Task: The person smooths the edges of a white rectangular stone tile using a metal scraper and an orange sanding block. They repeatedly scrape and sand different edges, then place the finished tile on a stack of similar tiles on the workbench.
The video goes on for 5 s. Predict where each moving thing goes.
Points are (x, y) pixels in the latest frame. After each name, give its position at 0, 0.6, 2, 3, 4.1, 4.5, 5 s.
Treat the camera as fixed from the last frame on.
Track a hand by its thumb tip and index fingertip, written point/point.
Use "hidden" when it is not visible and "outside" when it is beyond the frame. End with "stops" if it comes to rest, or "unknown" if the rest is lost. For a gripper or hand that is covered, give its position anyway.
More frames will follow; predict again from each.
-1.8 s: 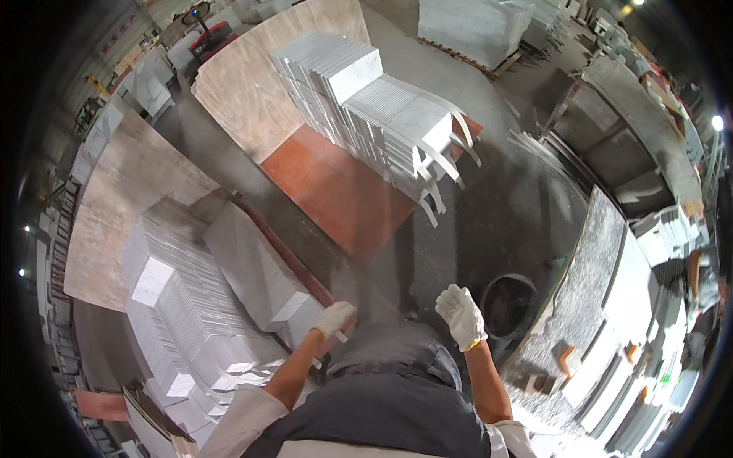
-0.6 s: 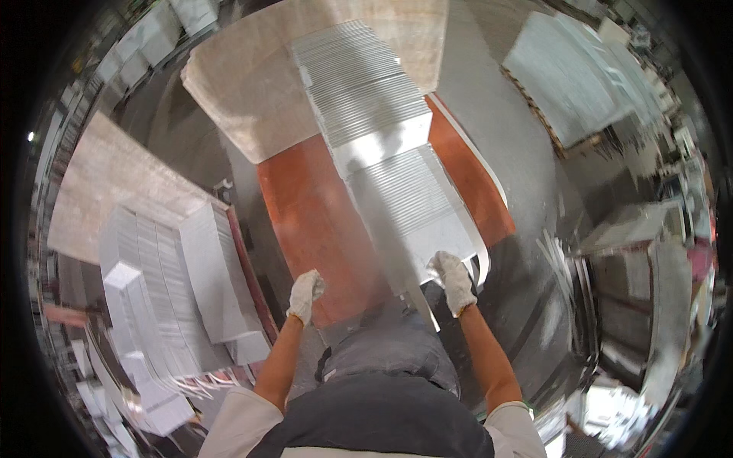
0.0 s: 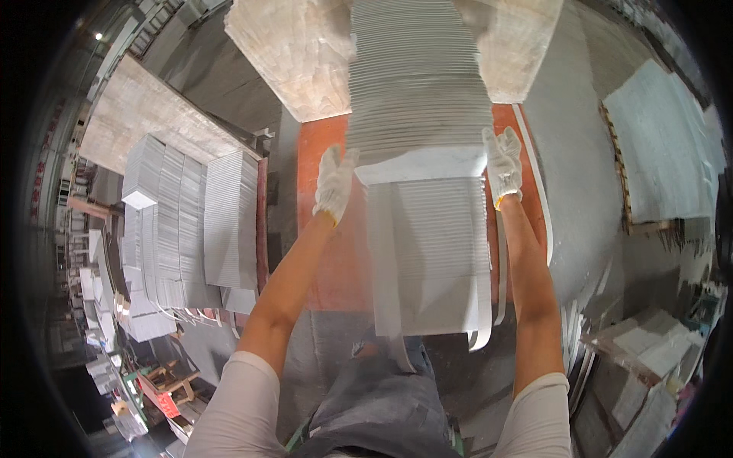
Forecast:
bundle of white rectangular stone tiles: (420, 160) (422, 149) (429, 182) (429, 183) (364, 382) (320, 412) (254, 431)
left hand: (350, 151)/(336, 147) (358, 132)/(352, 134) (357, 164)/(361, 163) (342, 164)/(370, 164) (305, 394)/(314, 380) (282, 417)/(289, 408) (246, 453)/(256, 442)
right hand: (485, 136)/(497, 137) (487, 121)/(493, 122) (503, 154)/(498, 155) (497, 168)/(492, 163) (331, 289)/(328, 290) (280, 349)/(284, 345) (222, 392)/(237, 386)

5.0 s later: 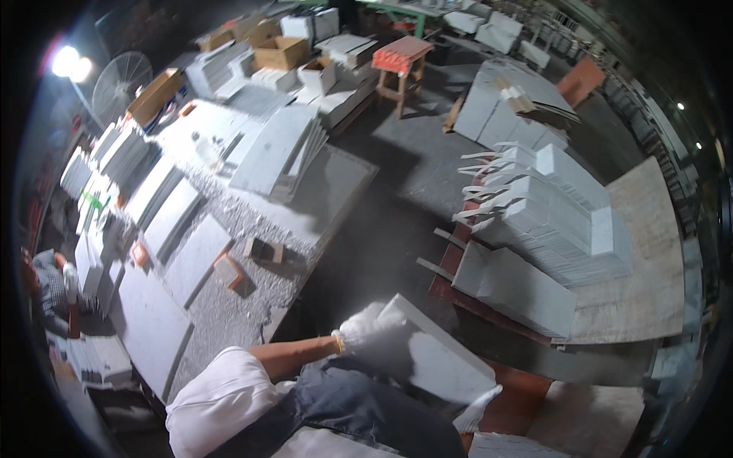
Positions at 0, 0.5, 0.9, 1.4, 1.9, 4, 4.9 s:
bundle of white rectangular stone tiles: (428, 357) (416, 269) (395, 232) (335, 196) (325, 193) stops
left hand: (401, 320)/(395, 317) (367, 254)/(364, 261) (319, 245)/(339, 251) (279, 244)/(288, 236) (272, 243)/(286, 243) (193, 137)/(200, 125) (185, 215)/(187, 235)
right hand: (500, 386)/(481, 370) (479, 259)/(471, 260) (437, 217)/(440, 218) (369, 171)/(358, 154) (349, 160)/(336, 150) (345, 165)/(336, 150) (345, 169)/(336, 155)

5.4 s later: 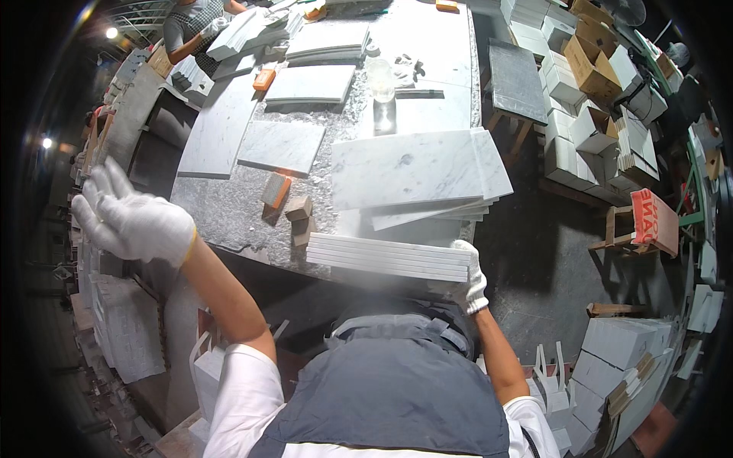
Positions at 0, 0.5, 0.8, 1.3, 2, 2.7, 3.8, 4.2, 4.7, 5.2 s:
bundle of white rectangular stone tiles: (388, 260) (388, 260) (388, 260) (386, 260) (385, 261) (383, 256) (539, 293) (569, 262) (580, 194) (589, 144)
left hand: (105, 190)/(89, 177) (102, 285)/(127, 207) (180, 245)/(175, 232) (192, 283)/(190, 288) (300, 224)/(329, 225) (325, 234)/(326, 228) (462, 241)/(487, 251) (529, 190)/(540, 213) (540, 127)/(549, 152) (546, 96)/(557, 114)
right hand: (431, 276)/(458, 247) (434, 274)/(457, 247) (438, 264)/(454, 257) (435, 273)/(454, 248) (447, 264)/(453, 247) (440, 263)/(449, 247) (580, 308)/(582, 297) (598, 289)/(596, 284) (605, 217)/(604, 225) (613, 161)/(611, 159)

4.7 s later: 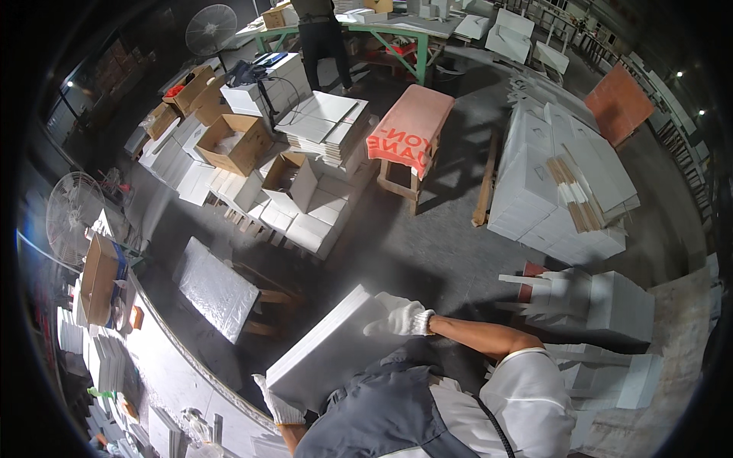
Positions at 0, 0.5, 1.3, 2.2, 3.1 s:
bundle of white rectangular stone tiles: (332, 349) (283, 293) (250, 297) (187, 362) (196, 363)
left hand: (254, 376)/(282, 362) (225, 333)/(246, 317) (202, 340)/(224, 335) (159, 377)/(168, 376) (185, 357)/(181, 368)
right hand: (366, 330)/(380, 307) (308, 262)/(308, 251) (277, 255)/(281, 255) (187, 330)/(213, 328) (207, 329)/(221, 332)

